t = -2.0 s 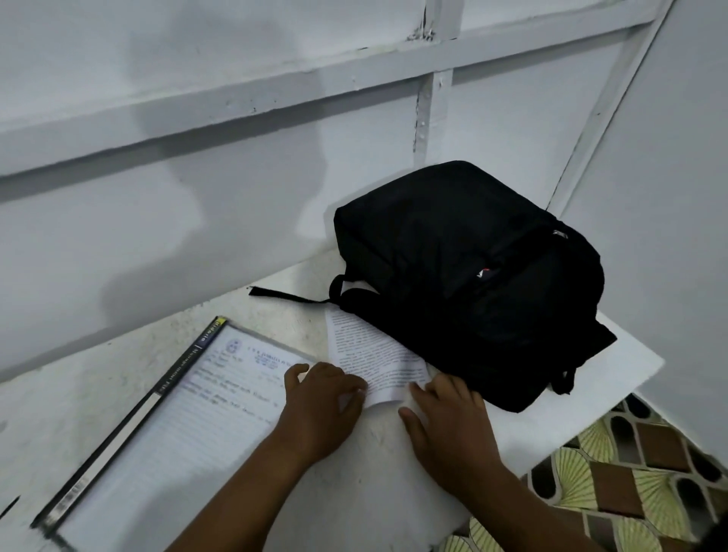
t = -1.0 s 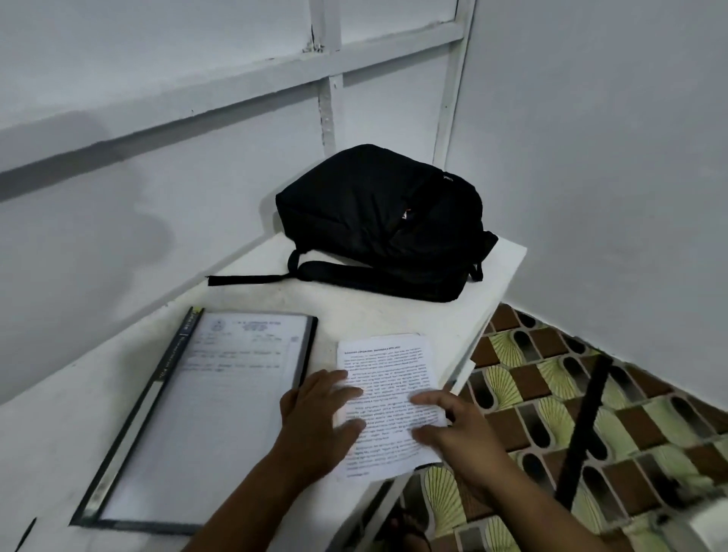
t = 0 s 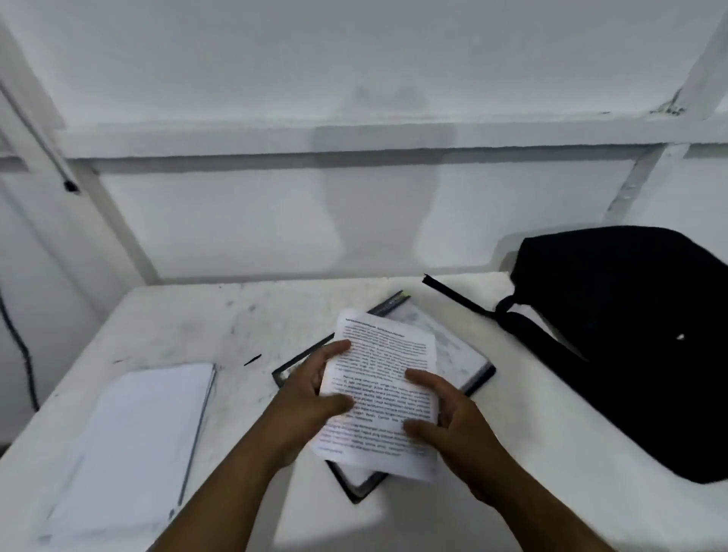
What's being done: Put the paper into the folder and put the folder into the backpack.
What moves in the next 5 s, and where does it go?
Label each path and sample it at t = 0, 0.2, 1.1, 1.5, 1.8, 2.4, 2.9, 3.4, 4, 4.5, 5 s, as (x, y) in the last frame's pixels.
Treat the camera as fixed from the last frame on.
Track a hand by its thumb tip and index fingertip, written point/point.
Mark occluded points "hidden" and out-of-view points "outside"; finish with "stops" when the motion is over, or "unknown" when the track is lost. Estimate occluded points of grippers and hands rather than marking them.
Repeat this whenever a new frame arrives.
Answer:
printed paper sheet: (379, 393) (325, 415) (117, 470) (111, 468) (113, 469) (107, 473) (85, 452) (131, 430) (184, 431) (213, 421) (184, 381)
stack of white papers: (134, 450) (134, 450) (134, 450) (134, 450) (135, 453) (130, 461) (111, 440) (153, 421) (199, 428) (223, 415) (197, 377)
left hand: (349, 406)/(353, 350) (298, 426)/(299, 370) (63, 479)/(76, 434) (82, 474)/(86, 439) (82, 475)/(90, 438) (74, 478)/(70, 427) (38, 467)/(64, 406) (101, 441)/(108, 383) (163, 422)/(182, 376) (183, 400)/(196, 373) (164, 396)/(154, 385)
right hand: (401, 428)/(403, 378) (366, 417)/(351, 397) (151, 481)/(190, 435) (112, 481)/(149, 428) (134, 455)/(173, 419) (133, 483)/(114, 440) (120, 462)/(107, 414) (160, 448)/(158, 409) (211, 411)/(199, 386) (243, 399)/(236, 389) (218, 389)/(211, 375)

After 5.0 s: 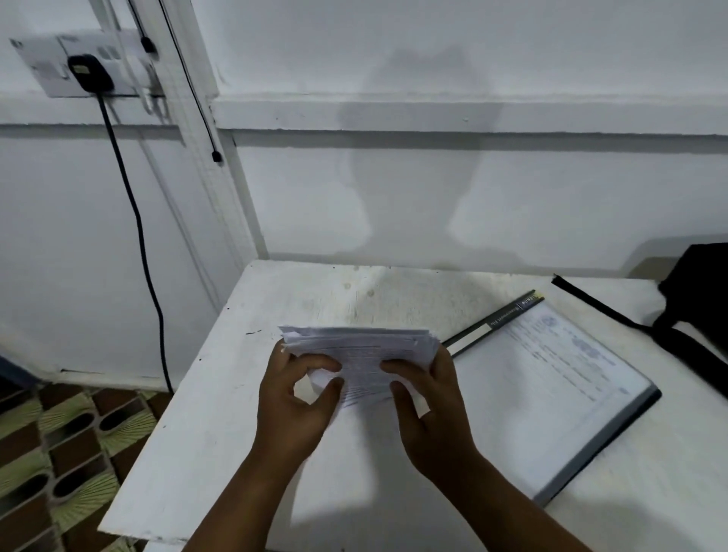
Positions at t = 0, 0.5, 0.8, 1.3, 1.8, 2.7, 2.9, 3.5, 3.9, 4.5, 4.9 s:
printed paper sheet: (362, 366) (371, 361) (371, 356) (368, 347) (409, 384) (719, 512) (718, 518) (619, 486) (570, 488) (655, 510) (725, 508)
stack of white papers: (362, 362) (373, 356) (373, 350) (370, 342) (411, 381) (700, 505) (697, 509) (603, 478) (560, 481) (643, 504) (710, 503)
black folder with clear cover: (537, 394) (537, 394) (537, 394) (537, 394) (537, 394) (553, 413) (547, 414) (401, 407) (386, 402) (375, 397) (375, 397)
left hand: (340, 379)/(336, 367) (348, 360)/(347, 348) (347, 366)/(345, 344) (343, 365)/(346, 342) (372, 394)/(391, 363) (520, 457)/(533, 421) (527, 463)/(540, 420) (376, 483)/(380, 433) (353, 472)/(349, 424) (511, 423)/(521, 392) (569, 420)/(528, 359)
right hand: (395, 380)/(388, 364) (404, 373)/(396, 360) (403, 373)/(394, 361) (403, 368)/(395, 357) (441, 415)/(432, 383) outside outside (652, 516)/(653, 473) (607, 521)/(605, 474) outside/(702, 501) outside

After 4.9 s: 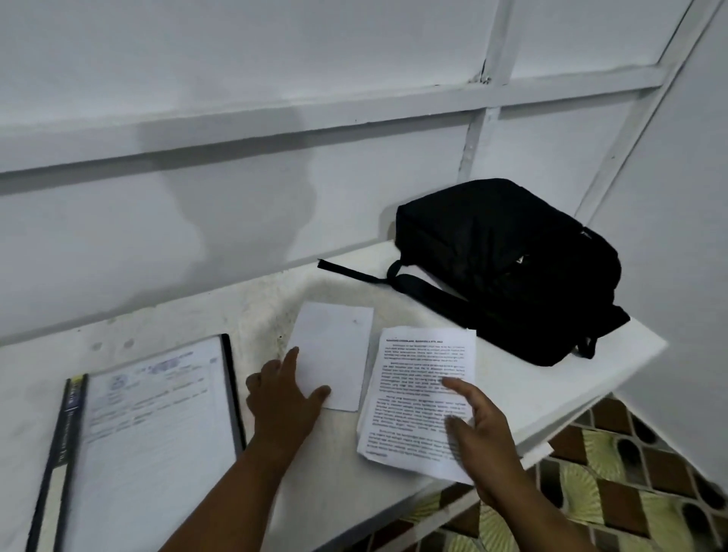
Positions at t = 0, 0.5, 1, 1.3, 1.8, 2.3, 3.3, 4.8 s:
printed paper sheet: (421, 401) (419, 393) (418, 395) (418, 396) (452, 385) hidden hidden hidden
stack of white papers: (421, 401) (419, 393) (418, 395) (418, 396) (431, 404) (422, 404) (328, 358) (315, 396)
blank white paper sheet: (330, 354) (335, 353) (335, 367) (342, 335) (396, 391) (422, 405) (332, 365) (310, 395)
black folder with clear cover: (142, 455) (142, 455) (142, 455) (142, 455) (142, 455) (142, 455) (142, 455) (135, 475)
left hand: (328, 386)/(289, 347) (323, 381)/(281, 340) (321, 393)/(307, 350) (313, 364)/(307, 333) (372, 425)/(365, 395) (395, 438)/(389, 396) (313, 393)/(320, 362) (247, 410)/(203, 386)
right hand: (450, 421)/(438, 382) (447, 411)/(437, 377) (448, 412)/(439, 380) (448, 413)/(438, 379) (446, 405)/(441, 373) (440, 416)/(428, 381) (367, 391)/(352, 362) (345, 395)/(329, 365)

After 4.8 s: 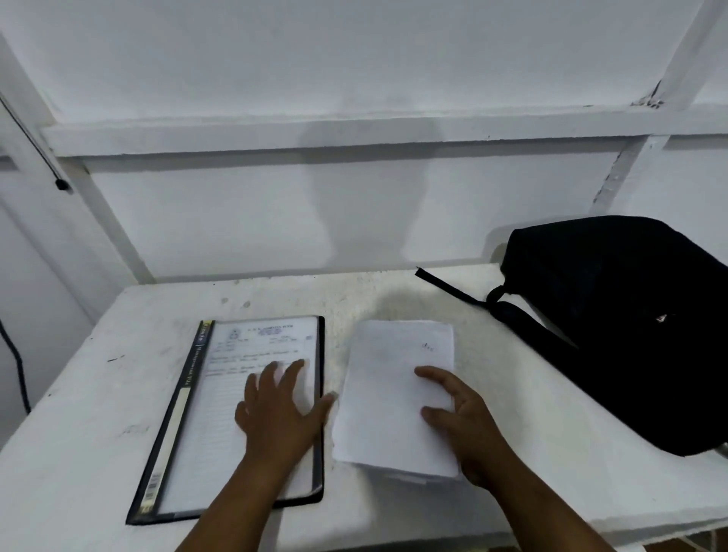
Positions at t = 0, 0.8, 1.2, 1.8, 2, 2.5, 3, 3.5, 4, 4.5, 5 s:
stack of white papers: (396, 398) (314, 402) (211, 408) (170, 436) (176, 435) (172, 401) (100, 426) (82, 440) (61, 439) (49, 444) (52, 439)
blank white paper sheet: (396, 396) (314, 400) (211, 406) (171, 434) (177, 432) (172, 400) (100, 426) (82, 440) (61, 439) (49, 444) (52, 439)
black folder with clear cover: (233, 415) (221, 415) (175, 432) (223, 418) (226, 417) (213, 421) (210, 412) (219, 407) (207, 407) (198, 409) (195, 410)
left hand: (331, 391)/(299, 358) (185, 381)/(183, 361) (12, 462)/outside (101, 463)/(102, 420) (97, 459)/(104, 425) (67, 449)/(77, 428) (62, 443)/(72, 433) (4, 482)/outside outside outside outside
right hand: (425, 407)/(416, 373) (343, 407)/(333, 371) (234, 419)/(219, 381) (202, 437)/(182, 399) (206, 435)/(190, 400) (195, 402)/(193, 363) (120, 425)/(113, 388) (119, 435)/(112, 407) (107, 430)/(119, 401) (105, 447)/(116, 421) (107, 443)/(114, 417)

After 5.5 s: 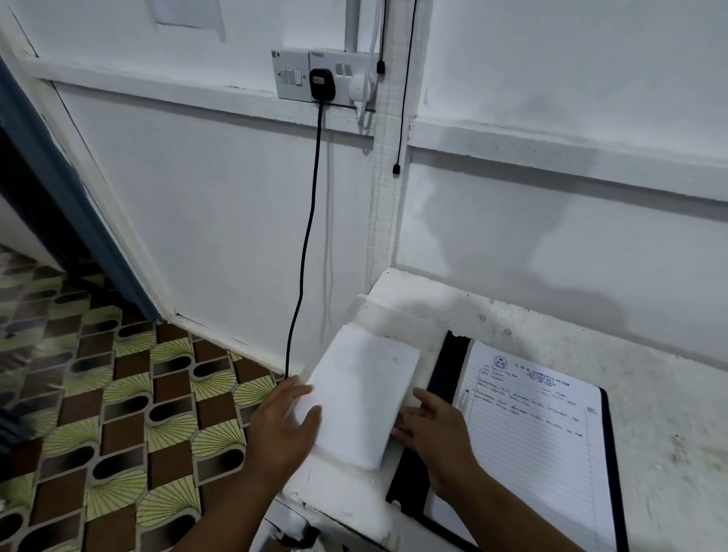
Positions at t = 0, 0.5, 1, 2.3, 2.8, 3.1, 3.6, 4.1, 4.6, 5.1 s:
stack of white papers: (358, 395) (369, 391) (492, 427) outside hidden hidden hidden hidden hidden hidden
black folder with clear cover: (514, 448) (524, 461) (518, 471) outside hidden hidden hidden hidden hidden hidden
left hand: (321, 410)/(315, 392) (318, 377)/(314, 356) (459, 406)/(464, 385) outside unknown
right hand: (405, 424)/(406, 392) (419, 415)/(417, 385) (539, 461)/(546, 406) outside unknown

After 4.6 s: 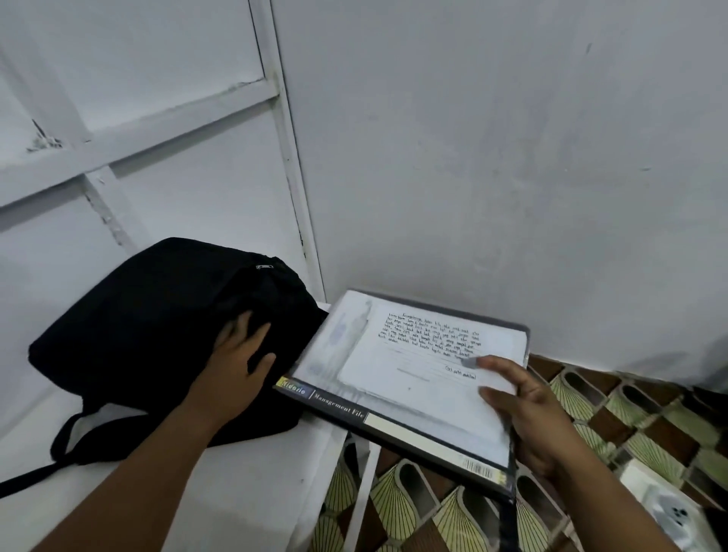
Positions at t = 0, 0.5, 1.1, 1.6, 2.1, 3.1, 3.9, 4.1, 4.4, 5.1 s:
stack of white papers: (430, 366) (361, 360) (351, 349) (316, 316) (242, 328) hidden hidden hidden hidden hidden
black folder with clear cover: (407, 387) (337, 382) (331, 361) (300, 317) (238, 327) (252, 306) hidden hidden hidden hidden
black backpack: (176, 336) (162, 328) (167, 331) (171, 335) (184, 326) (199, 316) (221, 319) (216, 312) (214, 307) (238, 302)
left hand: (271, 354)/(266, 322) (180, 349)/(205, 330) (209, 377)/(204, 381) (191, 356)/(194, 362) (189, 328)/(184, 343) (232, 300)/(236, 300) (269, 278)/(263, 270) (260, 270)/(259, 273) (248, 278)/(250, 280) (223, 298)/(225, 290)
right hand: (479, 393)/(471, 365) (410, 375)/(400, 348) (397, 356)/(384, 332) (364, 304)/(350, 287) (256, 323)/(255, 305) (276, 272)/(274, 276) (291, 263)/(282, 256) (283, 265)/(271, 257) (264, 271)/(248, 263) (259, 277)/(253, 277)

